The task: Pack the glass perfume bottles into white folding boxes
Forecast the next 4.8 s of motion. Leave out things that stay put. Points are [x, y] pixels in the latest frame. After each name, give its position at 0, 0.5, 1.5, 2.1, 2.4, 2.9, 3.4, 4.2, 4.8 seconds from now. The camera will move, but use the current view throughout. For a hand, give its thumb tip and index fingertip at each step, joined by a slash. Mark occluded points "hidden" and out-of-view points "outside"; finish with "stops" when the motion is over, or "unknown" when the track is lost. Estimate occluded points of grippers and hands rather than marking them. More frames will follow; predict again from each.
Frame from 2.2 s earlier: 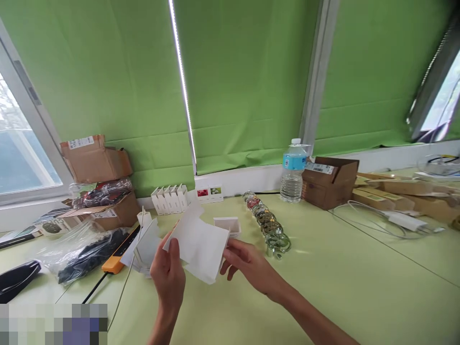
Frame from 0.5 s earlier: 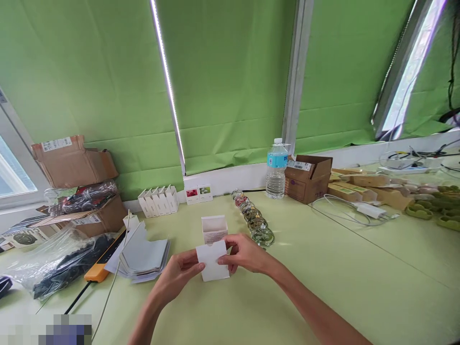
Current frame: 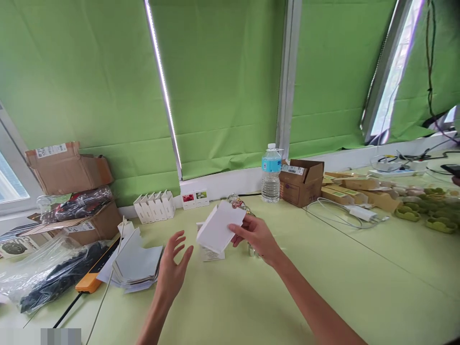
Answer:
white cardboard insert: [220, 228] [227, 217] [221, 231] [217, 232] [217, 234] [217, 234] [216, 236] [214, 238] hidden
white printed folding box: [212, 253] [217, 254] [220, 262] [220, 262] [220, 262] [220, 262] [220, 262] [219, 260] [218, 250]
left hand: [191, 246]/[187, 235] [211, 246]/[211, 237] [211, 253]/[207, 249] [211, 254]/[209, 244] [212, 255]/[208, 240] [212, 255]/[208, 238] [212, 255]/[208, 237] [210, 253]/[206, 236] [212, 263]/[211, 248]
right hand: [232, 227]/[228, 224] [239, 220]/[235, 215] [230, 230]/[227, 218] [228, 231]/[225, 218] [228, 233]/[224, 217] [230, 231]/[227, 212] [232, 230]/[225, 215] [222, 244]/[221, 246] [237, 224]/[231, 219]

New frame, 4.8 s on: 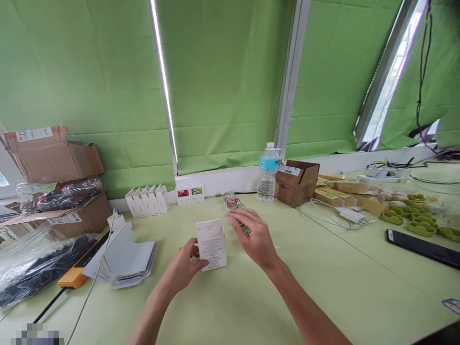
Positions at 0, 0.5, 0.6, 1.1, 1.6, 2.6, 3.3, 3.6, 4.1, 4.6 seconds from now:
white printed folding box: [212, 246] [193, 232] stops
round glass perfume bottle: [245, 231] [245, 231] [245, 231] [255, 238] [249, 248] [225, 258] [225, 259] [223, 259] [219, 259] [218, 260]
small metal spray nozzle: hidden hidden hidden hidden hidden [253, 262] [246, 243] [228, 240] [222, 246] [222, 248]
left hand: [206, 260]/[205, 244] [190, 246]/[187, 238] [191, 246]/[186, 236] [190, 235]/[187, 233] [205, 252]/[205, 257] [220, 264]/[220, 255] stops
right hand: [233, 221]/[228, 216] [247, 211]/[239, 209] [253, 208]/[246, 207] [257, 243]/[255, 233] [252, 252]/[250, 243] [248, 242]/[245, 246] [248, 249]/[244, 252] [230, 244]/[224, 237] [225, 249]/[220, 250] [225, 248]/[225, 257]

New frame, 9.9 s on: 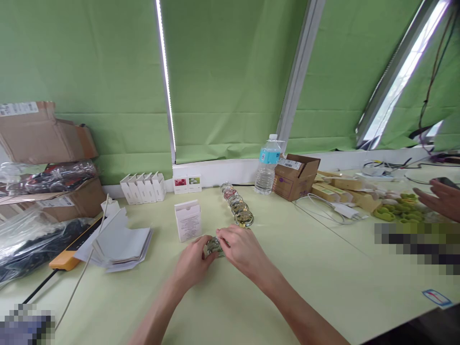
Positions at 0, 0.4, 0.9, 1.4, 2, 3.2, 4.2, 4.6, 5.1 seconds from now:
small perfume bottle cap: hidden hidden hidden hidden hidden hidden [238, 254] [239, 253] [228, 224]
right hand: [222, 237]/[221, 245] [221, 237]/[218, 241] [221, 236]/[219, 240] [221, 235]/[218, 240] [223, 237]/[222, 245] [222, 235]/[222, 242] [239, 229]/[242, 241] [243, 260]/[240, 255] [229, 229]/[226, 220]

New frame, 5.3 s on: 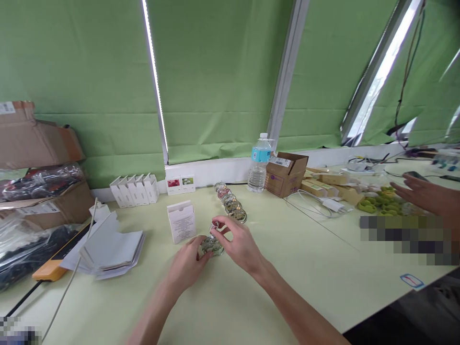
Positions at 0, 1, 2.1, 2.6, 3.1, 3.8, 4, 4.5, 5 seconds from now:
white printed folding box: [182, 222] [182, 222] [182, 222] [185, 223] [202, 227] [207, 230] stops
round glass perfume bottle: [211, 246] [210, 247] [212, 246] [212, 239] [213, 232] [208, 236] stops
small perfume bottle cap: [216, 226] [213, 231] [214, 233] [218, 230] [231, 234] [220, 235] [220, 234] [217, 237] [215, 238]
left hand: [210, 252]/[210, 243] [209, 253]/[211, 242] [174, 224]/[171, 209] [178, 229]/[182, 225] [193, 238]/[202, 236] [197, 244]/[207, 227] [198, 244]/[208, 227] [204, 245]/[211, 226] [204, 244]/[211, 225]
right hand: [216, 231]/[212, 223] [213, 232]/[215, 242] [216, 247]/[218, 245] [215, 243]/[217, 238] [222, 236]/[219, 222] [217, 240]/[211, 230] [217, 243]/[210, 229] [217, 245]/[211, 236] [214, 246]/[209, 236]

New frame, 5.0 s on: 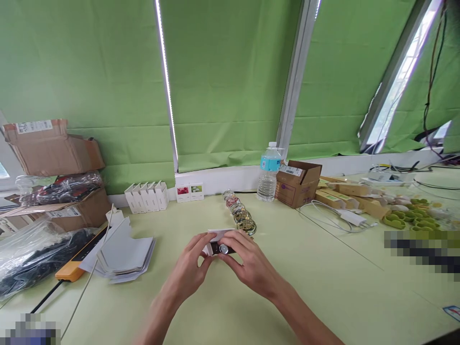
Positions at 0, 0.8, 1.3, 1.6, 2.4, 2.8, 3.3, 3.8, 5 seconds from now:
round glass perfume bottle: [217, 248] [215, 249] [216, 248] [211, 244] [210, 238] hidden hidden hidden hidden
small perfume bottle cap: [224, 249] hidden hidden [216, 243] [212, 237] hidden hidden hidden hidden
left hand: [212, 254]/[219, 235] [211, 257]/[220, 238] [211, 256]/[219, 239] [205, 253]/[212, 235] [203, 245]/[202, 236] [204, 241]/[207, 237] [202, 237]/[197, 225] [205, 240]/[208, 234] [205, 242]/[209, 234]
right hand: [222, 257]/[217, 247] [220, 259]/[217, 251] [220, 258]/[218, 250] [225, 254]/[218, 246] [226, 251]/[221, 243] [228, 249]/[220, 233] [223, 258]/[217, 230] [226, 250]/[217, 238] [227, 249]/[218, 226]

